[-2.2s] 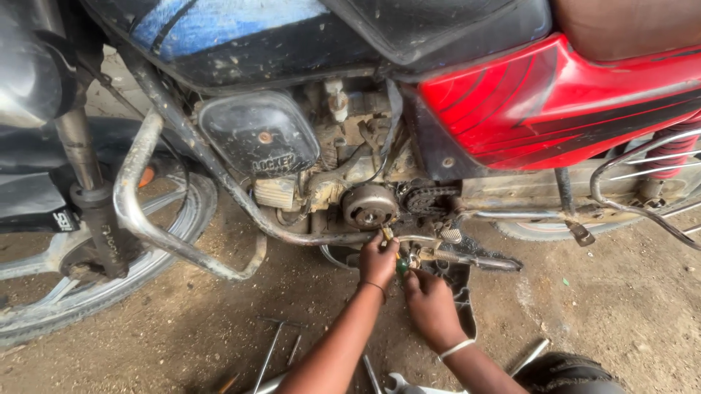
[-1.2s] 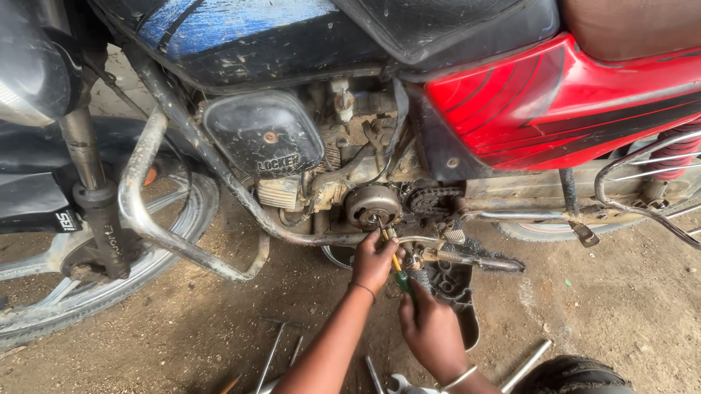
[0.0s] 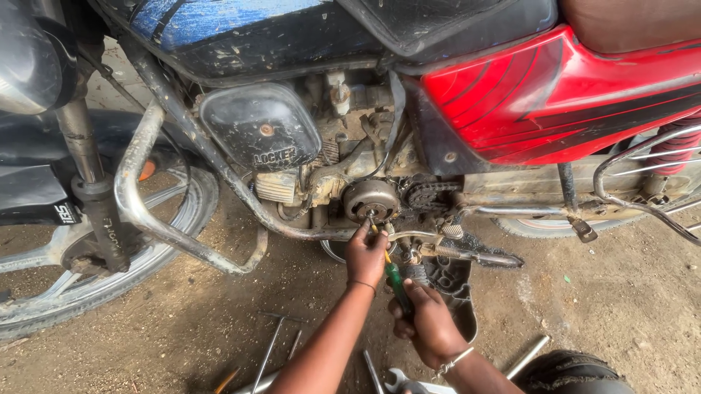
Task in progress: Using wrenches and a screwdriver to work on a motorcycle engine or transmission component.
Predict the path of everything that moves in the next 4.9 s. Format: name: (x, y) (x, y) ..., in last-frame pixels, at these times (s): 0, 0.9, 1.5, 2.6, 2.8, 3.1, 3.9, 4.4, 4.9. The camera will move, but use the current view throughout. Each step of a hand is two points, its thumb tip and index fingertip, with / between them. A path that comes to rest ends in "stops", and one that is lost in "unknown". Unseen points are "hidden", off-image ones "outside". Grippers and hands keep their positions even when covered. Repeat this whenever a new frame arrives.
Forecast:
green-handled screwdriver with yellow shaft: (391, 269) (394, 266) (393, 266) (377, 265) (374, 267) (389, 266) stops
left hand: (386, 232)/(377, 219) (391, 232)/(386, 217) (390, 234)/(385, 219) (379, 230)/(372, 216) (384, 231)/(382, 216) (393, 229)/(390, 213) stops
right hand: (411, 282)/(396, 291) (405, 284)/(394, 291) (401, 287)/(399, 284) (389, 278)/(377, 288) (375, 283)/(369, 292) (392, 283)/(384, 291) (383, 290)/(397, 280) (386, 291)/(404, 277) (388, 291)/(404, 279)

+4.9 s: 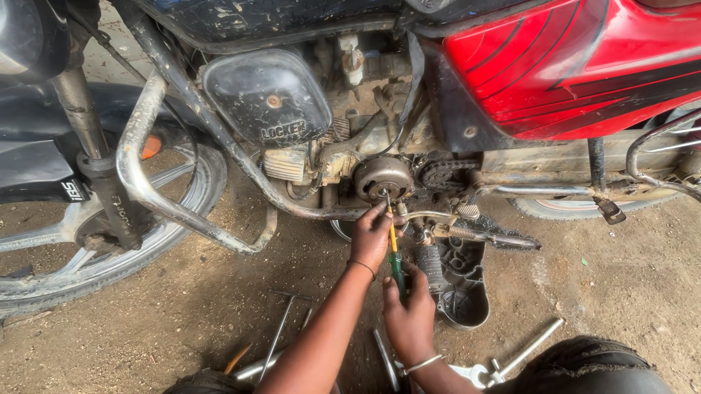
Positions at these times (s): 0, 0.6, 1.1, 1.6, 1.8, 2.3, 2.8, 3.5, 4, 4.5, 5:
green-handled screwdriver with yellow shaft: (394, 250) (389, 251) (379, 243) (380, 198) (380, 188) (397, 192) (379, 204) (404, 236) (419, 233) stops
left hand: (390, 214)/(392, 200) (385, 212)/(384, 200) (368, 205)/(367, 201) (357, 201)/(360, 200) (346, 208)/(347, 203) (339, 215)/(340, 211) (340, 214)/(341, 212) (359, 212)/(365, 214) (406, 207)/(408, 212) (404, 208)/(408, 210) (399, 206)/(404, 210)
right hand: (388, 281)/(406, 268) (386, 285)/(400, 269) (381, 275)/(391, 254) (374, 201)/(380, 199) (374, 194)/(386, 195) (407, 195)/(404, 191) (372, 208)/(376, 206) (416, 253)/(416, 244) (422, 254)/(432, 240) stops

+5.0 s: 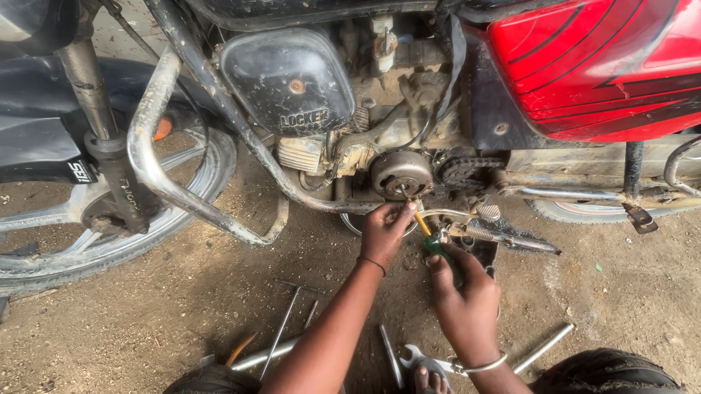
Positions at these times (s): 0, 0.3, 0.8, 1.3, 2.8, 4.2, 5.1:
green-handled screwdriver with yellow shaft: (428, 236) (421, 237) (417, 239) (426, 238) (422, 241) (491, 211) (516, 201)
left hand: (413, 206)/(417, 209) (408, 205)/(410, 215) (405, 206)/(408, 213) (414, 206)/(416, 210) (400, 203)/(404, 210) (334, 271)/(335, 272) (361, 278)/(359, 274)
right hand: (436, 260)/(447, 249) (428, 260)/(433, 249) (422, 266)/(431, 249) (431, 265)/(441, 250) (430, 269)/(439, 252) (513, 251)/(518, 240) (540, 241)/(543, 229)

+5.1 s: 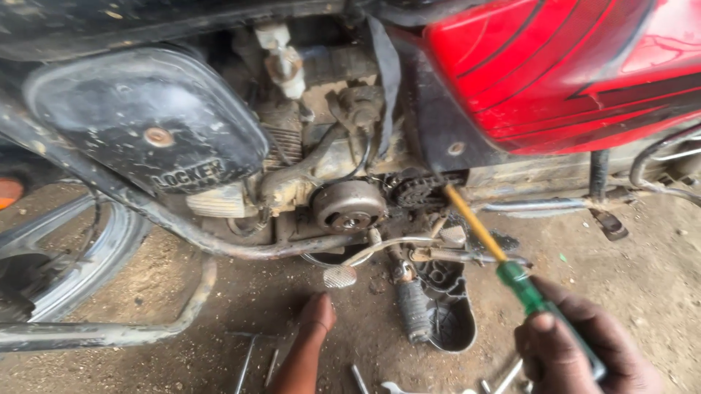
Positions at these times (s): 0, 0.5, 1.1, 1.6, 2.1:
green-handled screwdriver with yellow shaft: (506, 265) (604, 284) (601, 353) outside outside
left hand: (331, 306)/(328, 302) (435, 324)/(428, 312) (369, 310)/(358, 325) outside/(280, 384) outside
right hand: (543, 321)/(542, 296) (646, 348)/(640, 313) outside/(610, 370) (359, 392)/(361, 379) outside

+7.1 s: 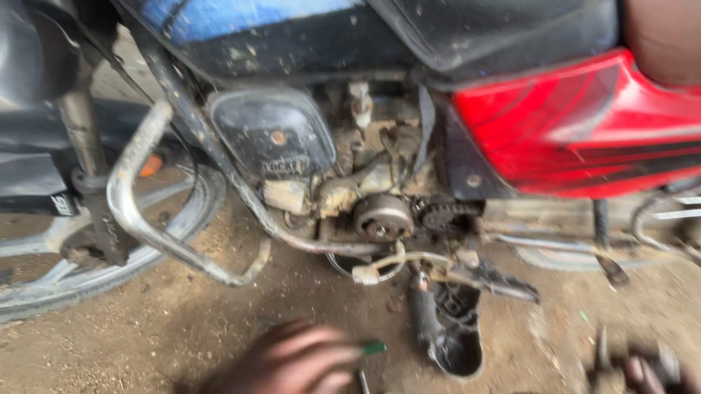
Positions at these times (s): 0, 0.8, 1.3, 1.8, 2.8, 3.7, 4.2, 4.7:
large steel T-handle socket wrench: (630, 367) (380, 294) (383, 332) (410, 298) (401, 332) (398, 342) (408, 313) (416, 288)
left hand: (347, 382)/(352, 356) (368, 341)/(373, 355) (347, 279)/(370, 273) (375, 303)/(354, 303) (392, 270)/(408, 264) (375, 287)/(363, 296) (496, 342)/(506, 230) (368, 329)/(353, 221)
right hand: (670, 342)/(674, 323) (366, 321)/(372, 286) (389, 326)/(379, 323) (392, 325)/(393, 318) (395, 344)/(387, 328) (399, 350)/(389, 337) (369, 323)/(362, 295) (395, 314)/(394, 305)

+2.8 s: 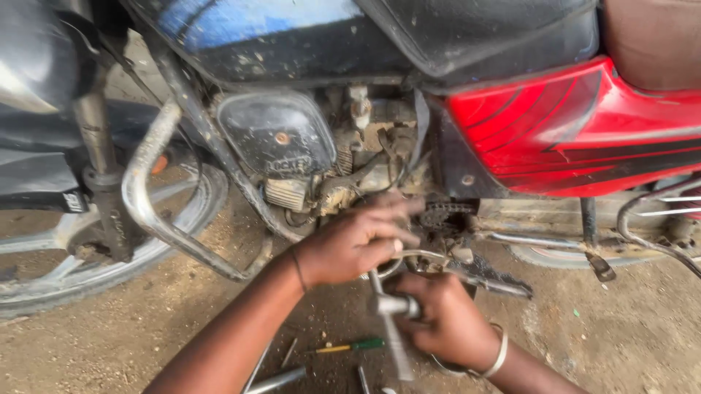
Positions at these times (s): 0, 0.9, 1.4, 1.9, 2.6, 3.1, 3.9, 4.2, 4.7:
large steel T-handle socket wrench: (403, 304) (400, 315) (409, 290) (417, 267) (415, 259) (425, 267) (416, 253) (372, 294) hidden
left hand: (394, 246)/(410, 242) (379, 262)/(367, 274) (491, 306)/(500, 203) (374, 287)/(358, 195) (387, 298)/(363, 205) (398, 279)/(404, 211) (429, 315)/(374, 187) (450, 256)/(425, 213) (495, 388)/(455, 232)
right hand: (398, 315)/(390, 300) (401, 323)/(392, 310) (373, 299)/(366, 274) (397, 292)/(396, 284) (406, 286)/(399, 277) (406, 282)/(401, 268) (398, 264)/(402, 250) (371, 312)/(366, 302) (371, 299)/(368, 285)

